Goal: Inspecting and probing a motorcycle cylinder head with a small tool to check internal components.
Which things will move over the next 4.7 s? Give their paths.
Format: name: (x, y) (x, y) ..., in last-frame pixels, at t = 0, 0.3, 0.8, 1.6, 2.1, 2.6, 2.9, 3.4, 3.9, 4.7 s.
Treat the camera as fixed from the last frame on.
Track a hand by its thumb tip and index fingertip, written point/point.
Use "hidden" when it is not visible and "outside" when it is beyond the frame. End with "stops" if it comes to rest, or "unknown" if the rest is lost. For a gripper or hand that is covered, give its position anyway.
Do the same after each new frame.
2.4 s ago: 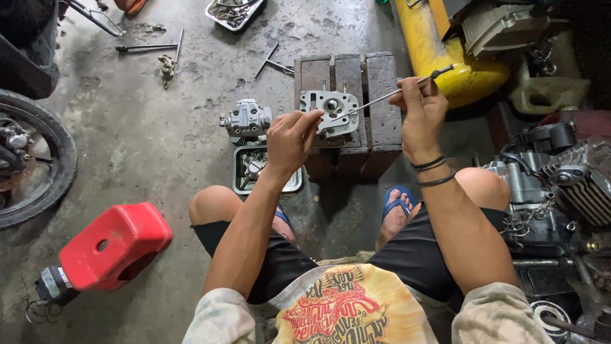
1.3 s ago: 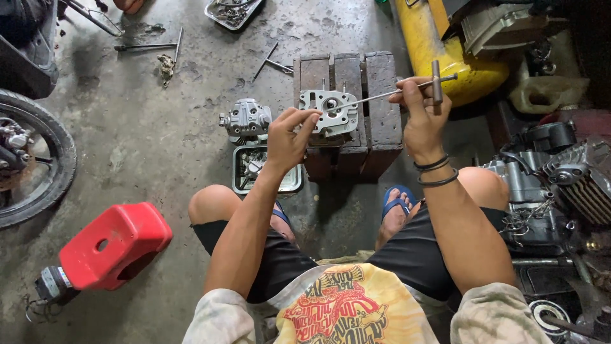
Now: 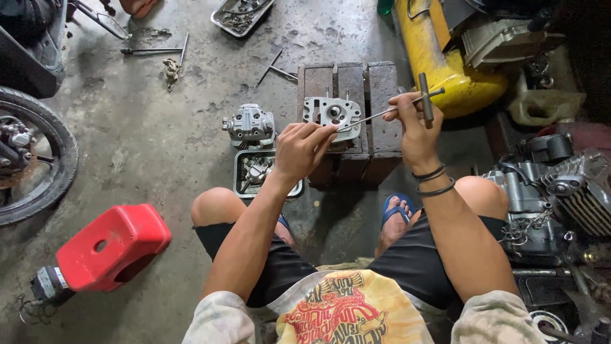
metal T-handle wrench: (391, 109) (382, 114) (381, 108) (400, 78) (378, 114) (376, 115) (375, 114) (378, 111) (377, 111) (380, 104)
left hand: (333, 135)/(336, 128) (332, 135)/(334, 125) (327, 134)/(331, 127) (317, 127)/(319, 119) (327, 140)/(312, 112) (321, 152)/(312, 111) (322, 152)/(313, 111) (343, 155)/(337, 118) (342, 148)/(334, 125) (349, 145)/(331, 131)
right hand: (401, 97)/(390, 102) (383, 107)/(374, 110) (365, 117)/(364, 103) (404, 98)/(392, 94) (396, 128)/(394, 123) (393, 128)/(390, 123) (392, 127)/(389, 122) (394, 125)/(392, 118) (392, 123)/(390, 117) (398, 117)/(395, 112)

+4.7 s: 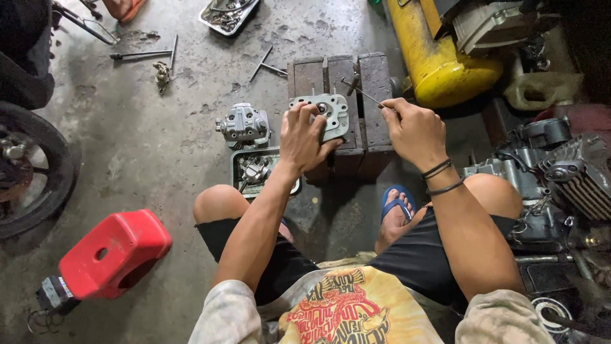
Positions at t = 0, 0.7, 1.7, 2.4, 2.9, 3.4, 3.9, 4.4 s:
grey cylinder head with camshaft: (319, 118) (275, 92) (321, 106) (308, 105) (309, 105) stops
metal T-handle wrench: (369, 97) (400, 70) (384, 87) (337, 102) stops
left hand: (341, 140)/(321, 128) (243, 90)/(264, 86) (279, 100)/(315, 100) (268, 98)/(302, 103) (272, 104)/(301, 108) (274, 102)/(303, 107) stops
right hand: (388, 110)/(385, 104) (408, 84)/(400, 92) (358, 114)/(369, 111) (336, 114)/(355, 109) (329, 122)/(358, 102) (339, 122)/(361, 91) (352, 116)/(365, 88) (328, 131)/(352, 88)

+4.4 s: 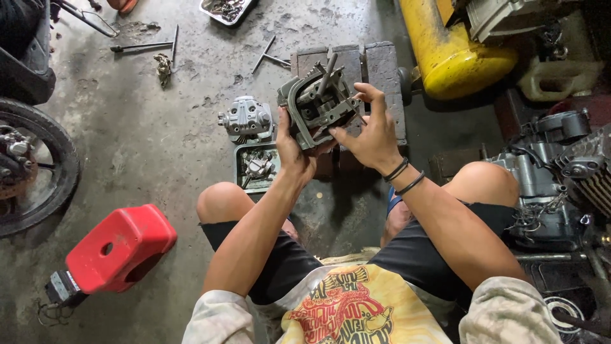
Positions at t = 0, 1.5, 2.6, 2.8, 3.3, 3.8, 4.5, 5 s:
grey cylinder head with camshaft: (318, 104) (319, 106) (287, 107) (299, 107) (322, 117) (332, 124) (351, 158) (348, 163)
metal T-handle wrench: (347, 97) (345, 95) (365, 109) (366, 109) (361, 113) stops
left hand: (281, 102)/(309, 105) (281, 105)/(310, 107) (243, 107)/(279, 106) (252, 106)/(288, 107) (282, 110)/(310, 109) (293, 108)/(316, 120) (309, 147)/(331, 152) (327, 149)/(332, 149)
right hand: (334, 129)/(360, 84) (361, 115)/(354, 99) (378, 117)/(375, 113) (377, 116)/(377, 112) (370, 101)/(358, 94) (365, 105)/(364, 101) (355, 118)/(343, 98) (353, 110)/(350, 92)

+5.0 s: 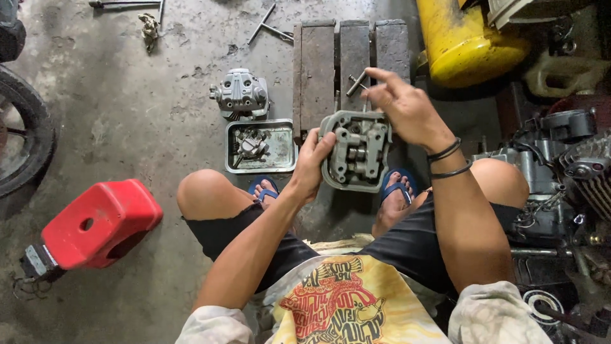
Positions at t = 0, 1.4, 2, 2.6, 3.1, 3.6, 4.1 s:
grey cylinder head with camshaft: (355, 150) (335, 129) stops
left hand: (334, 133)/(339, 134) (306, 117)/(312, 131) stops
right hand: (367, 92)/(364, 71) (372, 126)/(361, 110) (385, 123)/(369, 123) (373, 129)/(359, 116) (376, 125)/(360, 118) (379, 124)/(361, 108) (386, 122)/(367, 125)

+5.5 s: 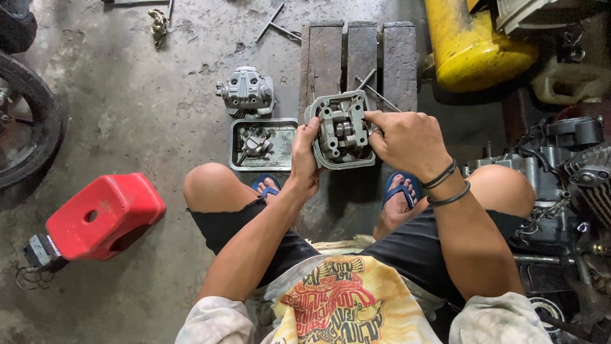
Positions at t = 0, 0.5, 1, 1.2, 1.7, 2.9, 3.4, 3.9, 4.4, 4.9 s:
right hand: (382, 131)/(367, 120) (397, 123)/(377, 115) (380, 129)/(369, 120) (392, 126)/(379, 130) (383, 130)/(366, 120) (398, 121)/(379, 117) (383, 128)/(370, 119) (383, 126)/(367, 116) (382, 129)/(361, 112) (381, 128)/(361, 107)

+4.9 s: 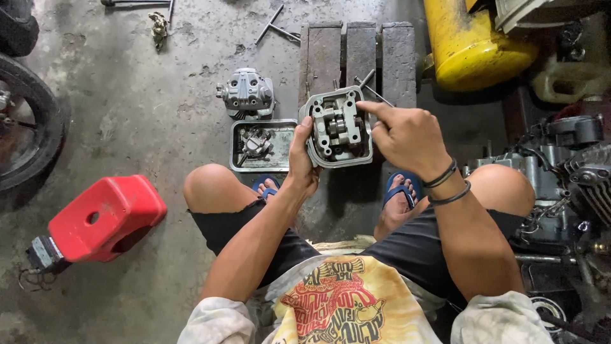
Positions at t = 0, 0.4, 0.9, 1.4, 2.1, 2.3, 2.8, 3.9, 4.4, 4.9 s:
right hand: (381, 127)/(361, 106) (391, 119)/(373, 111) (390, 124)/(374, 130) (378, 127)/(365, 120) (390, 121)/(373, 127) (385, 124)/(366, 110) (388, 123)/(369, 113) (378, 130)/(362, 118) (382, 127)/(365, 115) (380, 127)/(361, 111)

